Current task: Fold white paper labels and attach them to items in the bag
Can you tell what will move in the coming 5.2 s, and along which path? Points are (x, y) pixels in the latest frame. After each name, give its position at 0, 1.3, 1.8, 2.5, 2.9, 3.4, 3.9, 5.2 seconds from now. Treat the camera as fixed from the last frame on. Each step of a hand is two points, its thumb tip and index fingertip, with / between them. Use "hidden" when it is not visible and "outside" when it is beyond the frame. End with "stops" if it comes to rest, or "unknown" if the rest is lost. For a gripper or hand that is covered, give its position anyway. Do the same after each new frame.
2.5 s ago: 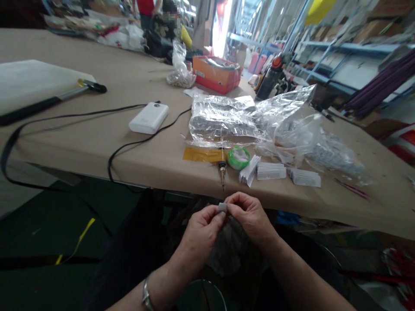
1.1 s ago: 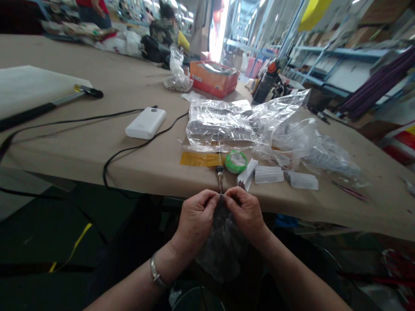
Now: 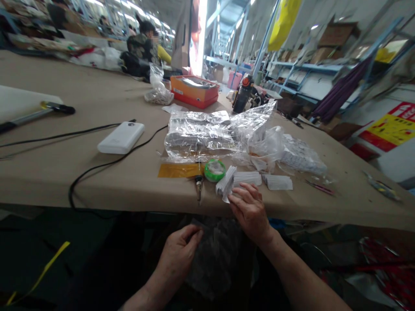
white paper label set: (227, 194) (227, 241) (227, 243) (224, 246) (228, 245) (219, 245) (219, 247) (224, 268)
left hand: (206, 231)/(208, 235) (233, 224)/(237, 223) (238, 228)/(237, 225) (232, 226)/(232, 226) (234, 227)/(237, 228) (228, 228)/(225, 227) (228, 228)/(228, 229) (238, 249)/(241, 253)
right hand: (232, 204)/(226, 198) (242, 236)/(235, 237) (234, 251)/(227, 253) (272, 204)/(273, 190) (269, 223)/(263, 221) (225, 257)/(216, 258) (225, 259)/(217, 258) (232, 253)/(224, 244)

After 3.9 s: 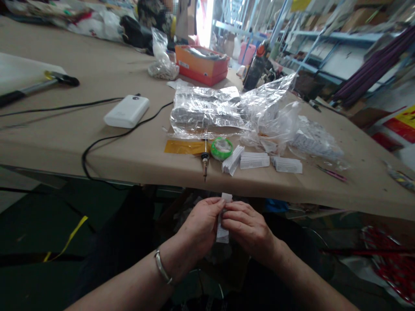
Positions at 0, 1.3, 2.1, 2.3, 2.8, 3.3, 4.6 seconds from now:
white paper label set: (223, 219) (227, 236) (212, 223) (208, 221) (202, 190) (204, 186) hidden
left hand: (232, 202)/(232, 204) (241, 221)/(244, 226) (223, 206)/(226, 211) (219, 204)/(222, 210) (203, 190)/(206, 191) (202, 185)/(206, 189) (205, 201)/(209, 202)
right hand: (228, 229)/(220, 227) (236, 224)/(228, 216) (222, 202)/(221, 202) (216, 198)/(217, 202) (206, 188)/(206, 192) (208, 184)/(207, 188) (235, 181)/(230, 175)

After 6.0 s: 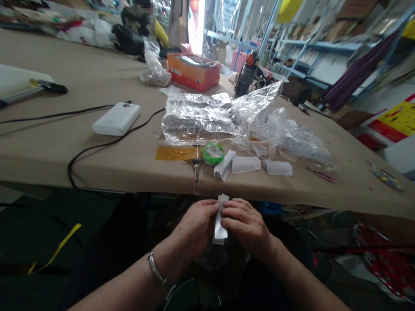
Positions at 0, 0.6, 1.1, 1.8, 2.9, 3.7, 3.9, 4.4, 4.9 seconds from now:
white paper label set: (220, 219) (218, 222) (220, 222) (214, 222) (217, 233) (216, 247) (215, 245) (206, 234) (198, 232)
left hand: (228, 207)/(231, 205) (227, 208)/(227, 205) (225, 209)/(226, 208) (222, 210)/(221, 208) (227, 212)/(230, 215) (230, 232)/(231, 240) (230, 232)/(229, 238) (218, 221)/(218, 229) (209, 217)/(213, 222)
right hand: (228, 225)/(222, 226) (231, 222)/(225, 215) (275, 191)/(273, 180) (220, 234)/(214, 235) (223, 208)/(226, 210) (230, 235)/(217, 228) (226, 233)/(218, 226) (216, 219)/(210, 205) (209, 208)/(208, 203)

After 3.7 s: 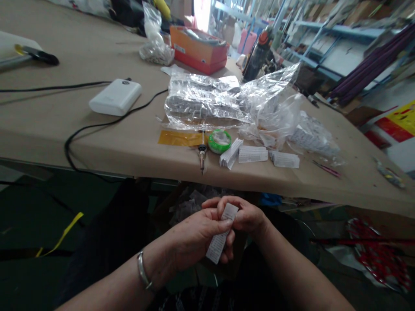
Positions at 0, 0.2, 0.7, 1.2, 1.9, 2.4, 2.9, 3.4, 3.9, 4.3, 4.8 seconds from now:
white paper label set: (221, 234) (221, 232) (211, 221) (203, 219) (200, 184) (202, 180) (202, 178) hidden hidden hidden hidden
white paper label set: hidden hidden hidden hidden hidden hidden hidden hidden (231, 171) (222, 198) (222, 207)
left hand: (236, 220)/(237, 228) (236, 220)/(235, 226) (224, 209)/(223, 217) (214, 204)/(218, 210) (204, 188)/(208, 190) (200, 179)/(203, 184) (200, 176)/(204, 181) (199, 189)/(202, 183) (221, 186)/(223, 191) (228, 186)/(230, 186) (231, 192)/(233, 193)
right hand: (237, 224)/(222, 216) (233, 221)/(223, 214) (221, 207)/(215, 193) (215, 196)/(213, 191) (205, 182)/(205, 185) (206, 178)/(205, 181) (206, 175)/(204, 179) (228, 178)/(226, 175) (235, 187)/(227, 185) (242, 183)/(242, 165) (255, 177)/(249, 176)

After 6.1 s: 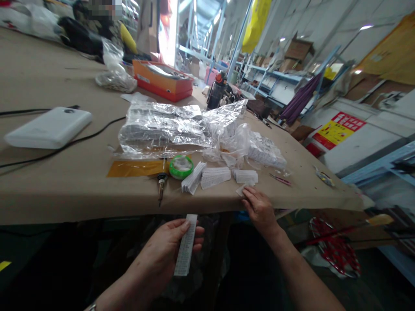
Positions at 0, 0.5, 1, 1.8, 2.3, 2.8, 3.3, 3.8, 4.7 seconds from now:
white paper label set: (186, 245) (183, 247) (177, 248) (179, 258) (179, 274) (174, 265) (170, 261) (162, 260) (158, 216)
left hand: (195, 225)/(196, 225) (195, 225)/(196, 226) (188, 224)/(185, 227) (193, 237)/(197, 244) (195, 250)/(199, 259) (188, 242)/(191, 254) (183, 241)/(186, 247) (174, 237)/(178, 245) (155, 217)/(161, 220)
right hand: (243, 200)/(241, 191) (192, 251)/(183, 253) (182, 258)/(175, 262) (188, 229)/(191, 232) (194, 259)/(180, 248) (186, 243)/(180, 224) (182, 238)/(176, 224) (176, 231)/(175, 228) (161, 214)/(162, 220)

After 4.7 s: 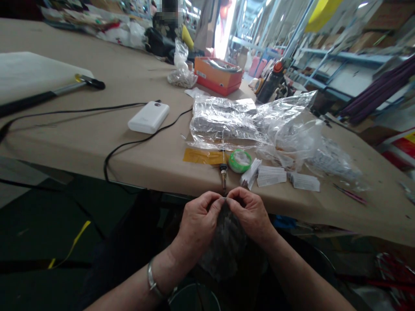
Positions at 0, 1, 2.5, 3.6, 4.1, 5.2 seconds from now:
white paper label set: hidden hidden (253, 217) (250, 228) (248, 233) (243, 230)
left hand: (224, 201)/(227, 204) (224, 199)/(227, 204) (256, 206)/(258, 206) (259, 214)/(259, 216) (255, 218)/(255, 217) (253, 215)/(254, 218)
right hand: (227, 200)/(228, 205) (228, 200)/(228, 202) (266, 230)/(258, 226) (256, 240)/(250, 242) (295, 201)/(303, 185) (249, 242)/(242, 243)

